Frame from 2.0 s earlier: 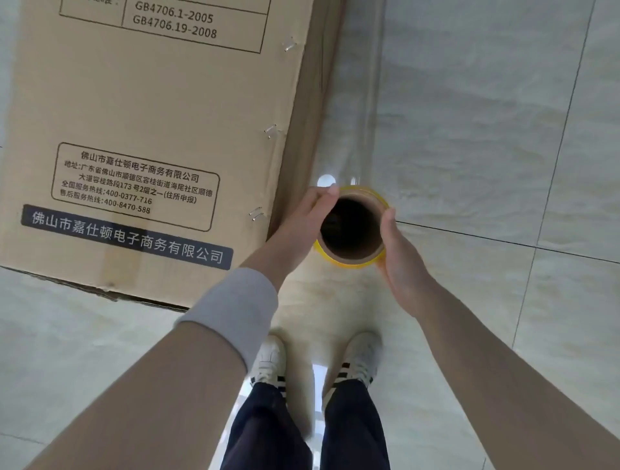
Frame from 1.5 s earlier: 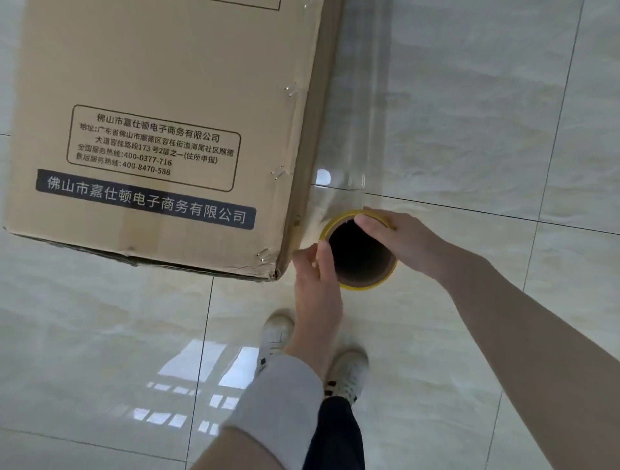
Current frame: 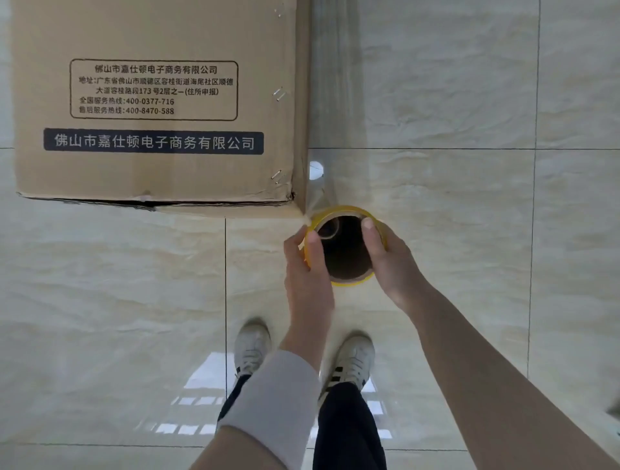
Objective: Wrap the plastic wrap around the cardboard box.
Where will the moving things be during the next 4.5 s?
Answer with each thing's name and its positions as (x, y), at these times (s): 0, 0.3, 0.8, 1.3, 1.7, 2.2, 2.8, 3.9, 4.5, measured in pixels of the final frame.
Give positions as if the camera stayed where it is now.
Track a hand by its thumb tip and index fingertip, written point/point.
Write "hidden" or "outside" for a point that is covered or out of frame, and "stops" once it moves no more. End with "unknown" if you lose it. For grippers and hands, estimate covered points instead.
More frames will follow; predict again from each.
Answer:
yellowish roll of plastic wrap: (343, 245) (327, 265) (334, 298) (307, 299) (295, 346) (276, 340) (263, 323) (189, 364) (155, 371)
left hand: (309, 231)/(310, 228) (304, 240)/(294, 251) (302, 282)/(298, 281) (294, 260)/(303, 255) (259, 330)/(263, 314) (236, 330)/(252, 320) (229, 327)/(238, 323) (156, 339)/(187, 336) (128, 342)/(165, 324)
right hand: (362, 215)/(351, 221) (321, 232)/(327, 238) (355, 268)/(336, 280) (323, 287)/(324, 270) (299, 310)/(297, 299) (265, 307)/(278, 288) (251, 358)/(268, 338) (180, 339)/(208, 321) (162, 363)/(199, 339)

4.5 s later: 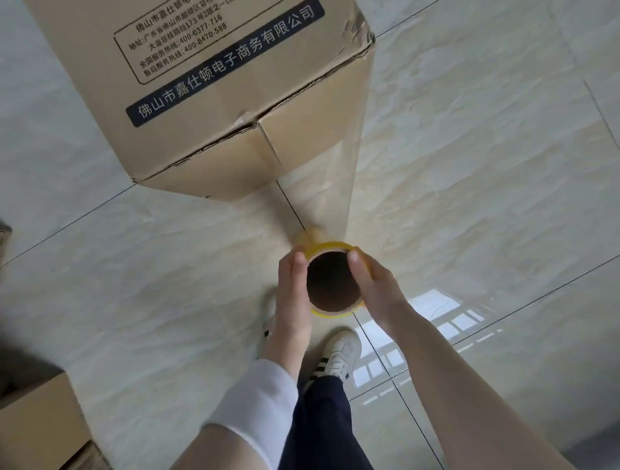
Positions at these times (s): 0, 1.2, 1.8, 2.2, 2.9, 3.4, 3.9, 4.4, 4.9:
yellowish roll of plastic wrap: (331, 276) (203, 324) (197, 318) (183, 299) (112, 258) (75, 224) (56, 201) (26, 170) outside
left hand: (303, 249)/(309, 245) (192, 276)/(196, 275) (207, 297)/(216, 284) (185, 284)/(204, 272) (117, 232)/(144, 228) (79, 189)/(104, 193) (73, 178)/(77, 177) (17, 131)/(68, 147) outside/(73, 163)
right hand: (343, 248)/(342, 248) (210, 306)/(241, 293) (221, 319)/(237, 314) (209, 309)/(222, 305) (139, 260)/(165, 265) (98, 216)/(118, 231) (81, 195)/(118, 214) (51, 176)/(72, 183) (22, 159)/(61, 159)

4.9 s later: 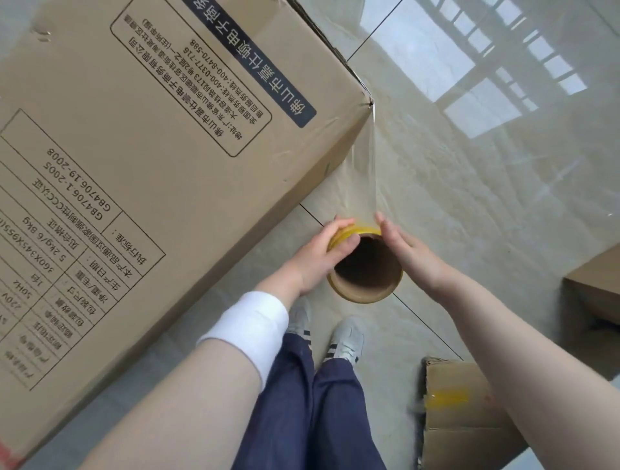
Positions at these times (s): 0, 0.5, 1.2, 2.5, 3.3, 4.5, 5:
yellowish roll of plastic wrap: (363, 262) (320, 312) (274, 355) (216, 394) (174, 405) outside outside
left hand: (360, 233)/(358, 216) (285, 307)/(292, 302) (241, 360)/(249, 348) (201, 378)/(225, 345) (160, 383)/(180, 369) outside/(113, 458) outside/(141, 440)
right hand: (373, 222)/(358, 217) (308, 288)/(319, 277) (260, 326)/(283, 314) (225, 394)/(220, 382) (175, 416)/(195, 376) outside/(162, 428) outside/(137, 463)

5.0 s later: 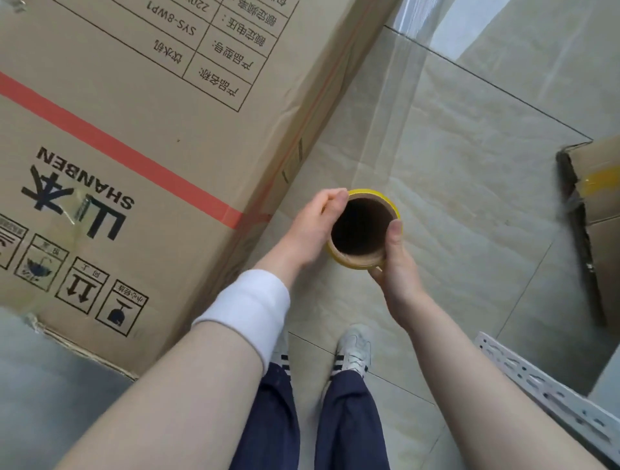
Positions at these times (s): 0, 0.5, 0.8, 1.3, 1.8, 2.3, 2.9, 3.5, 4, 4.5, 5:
yellowish roll of plastic wrap: (362, 229) (315, 276) (316, 276) (288, 331) (276, 352) (248, 379) (204, 427) (179, 428) (149, 428) (93, 450) (78, 418)
left hand: (351, 189)/(353, 194) (279, 254)/(280, 258) (310, 249)/(314, 241) (253, 315)/(256, 308) (261, 328)/(271, 299) (236, 336)/(239, 304) (173, 416)/(189, 389) (162, 406)/(174, 380) (140, 411)/(174, 368) (58, 444)/(91, 409) (84, 400)/(117, 366)
right hand: (388, 208)/(359, 216) (306, 243)/(315, 264) (334, 269)/(325, 253) (266, 301)/(292, 286) (293, 350)/(281, 330) (241, 352)/(247, 350) (201, 409)/(209, 397) (187, 430)/(192, 408) (140, 418)/(158, 398) (111, 442)/(106, 457) (70, 431)/(96, 421)

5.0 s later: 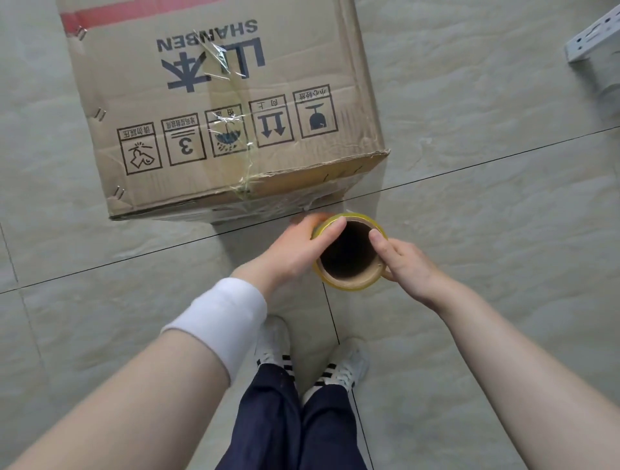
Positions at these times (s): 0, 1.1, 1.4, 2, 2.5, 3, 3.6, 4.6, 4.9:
yellowish roll of plastic wrap: (350, 251) (285, 279) (246, 291) (226, 296) (167, 283) (121, 277) (108, 265) (90, 246) (103, 252)
left hand: (347, 215)/(336, 215) (282, 253)/(298, 239) (231, 266)/(243, 251) (220, 270)/(241, 257) (162, 249)/(177, 245) (105, 250)/(136, 241) (106, 242)/(138, 233) (97, 224)/(126, 214) (114, 228)/(140, 217)
right hand: (363, 226)/(360, 259) (304, 267)/(311, 263) (264, 262)/(255, 281) (254, 290)/(251, 281) (170, 247)/(214, 253) (131, 261)/(168, 256) (134, 270)/(153, 265) (117, 247)/(127, 247) (117, 248)/(149, 251)

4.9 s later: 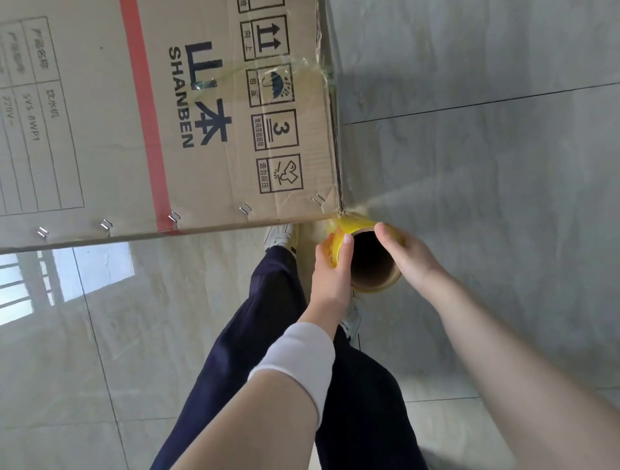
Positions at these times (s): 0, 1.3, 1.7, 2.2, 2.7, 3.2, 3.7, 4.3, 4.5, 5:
yellowish roll of plastic wrap: (367, 255) (295, 287) (275, 302) (215, 309) (199, 298) (142, 308) (123, 309) (98, 305) (86, 315) (50, 317)
left hand: (348, 234)/(335, 230) (279, 262)/(281, 255) (269, 276)/(276, 245) (196, 286)/(208, 278) (190, 278)/(212, 261) (123, 285)/(143, 276) (117, 279)/(141, 268) (103, 292)/(127, 289) (79, 287)/(97, 285) (49, 290)/(83, 271)
right hand: (373, 220)/(368, 230) (311, 267)/(306, 267) (274, 275)/(278, 270) (227, 287)/(224, 297) (201, 307)/(220, 288) (156, 287)/(153, 293) (144, 304)/(130, 310) (93, 313)/(142, 288) (104, 322)/(104, 306) (61, 304)/(71, 302)

